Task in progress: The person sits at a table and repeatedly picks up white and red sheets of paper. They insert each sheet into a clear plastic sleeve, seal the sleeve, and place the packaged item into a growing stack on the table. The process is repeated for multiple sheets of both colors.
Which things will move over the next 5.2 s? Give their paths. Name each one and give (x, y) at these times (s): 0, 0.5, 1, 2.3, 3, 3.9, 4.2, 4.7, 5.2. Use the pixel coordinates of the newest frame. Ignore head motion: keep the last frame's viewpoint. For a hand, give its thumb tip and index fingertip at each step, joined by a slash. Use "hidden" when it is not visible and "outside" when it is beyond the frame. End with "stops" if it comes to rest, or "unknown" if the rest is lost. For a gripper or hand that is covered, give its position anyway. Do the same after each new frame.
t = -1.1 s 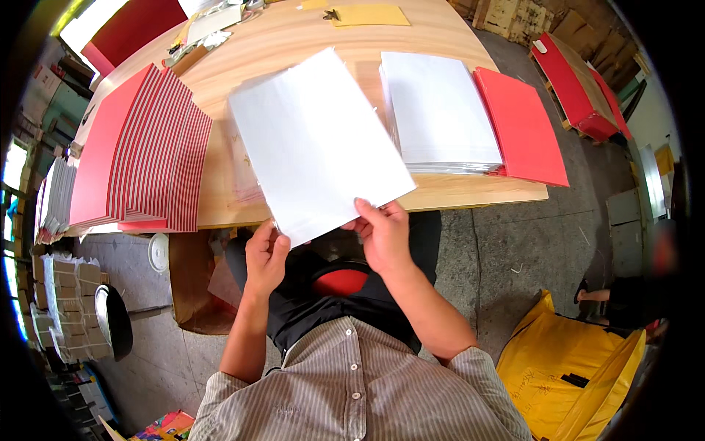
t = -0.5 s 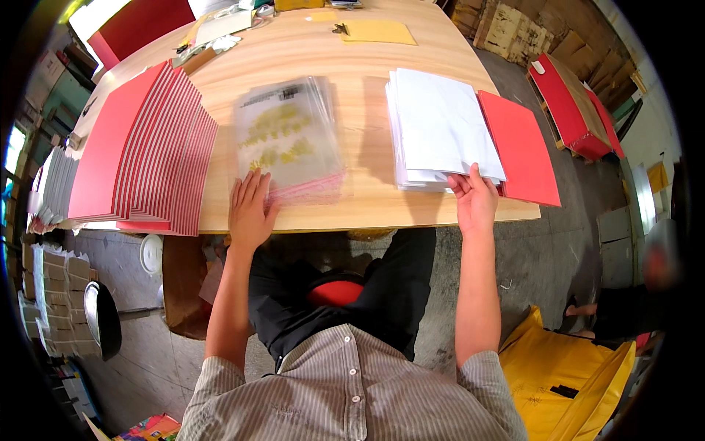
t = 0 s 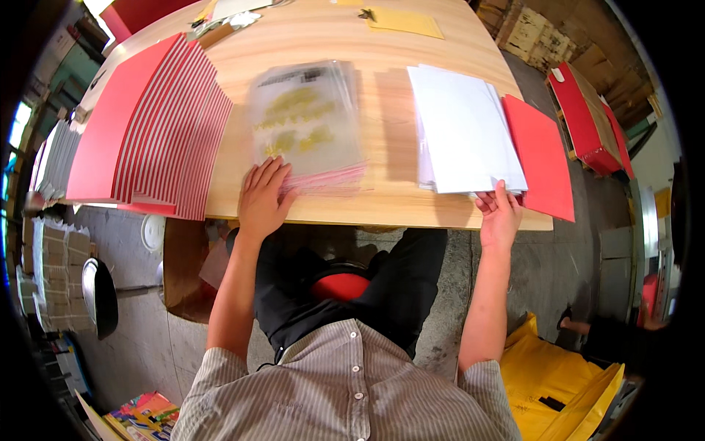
clear plastic sleeve with yellow print: (303, 125) (303, 125) (303, 125) (304, 131) (302, 129) (303, 130) (307, 149) (300, 141) (300, 141)
left hand: (294, 189)/(286, 166) (296, 190)/(289, 166) (291, 189)/(287, 170) (295, 185)/(291, 173) (304, 191)/(292, 175) (298, 197)/(300, 189) (314, 218)/(320, 210) (288, 244)/(275, 224) (110, 194)/(108, 171)
right hand: (501, 181)/(495, 183) (506, 180)/(497, 193) (386, 203)/(385, 197) (350, 197)/(340, 172) (339, 192)/(335, 167) (350, 182)/(351, 169) (381, 173)/(378, 168) (408, 262)/(404, 262) (420, 252)/(424, 244)

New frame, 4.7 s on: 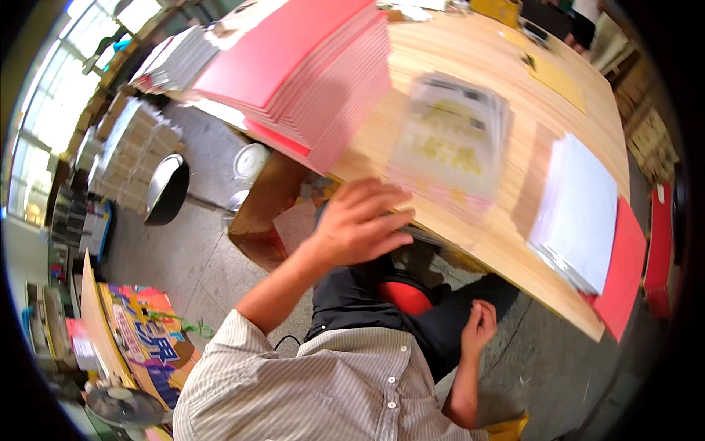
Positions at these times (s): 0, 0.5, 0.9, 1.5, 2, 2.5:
left hand: (405, 237)/(407, 213) (254, 105)/(261, 84) (249, 101)/(261, 80) unknown
right hand: (477, 306)/(475, 304) (489, 303)/(495, 297) (488, 304)/(492, 299) unknown

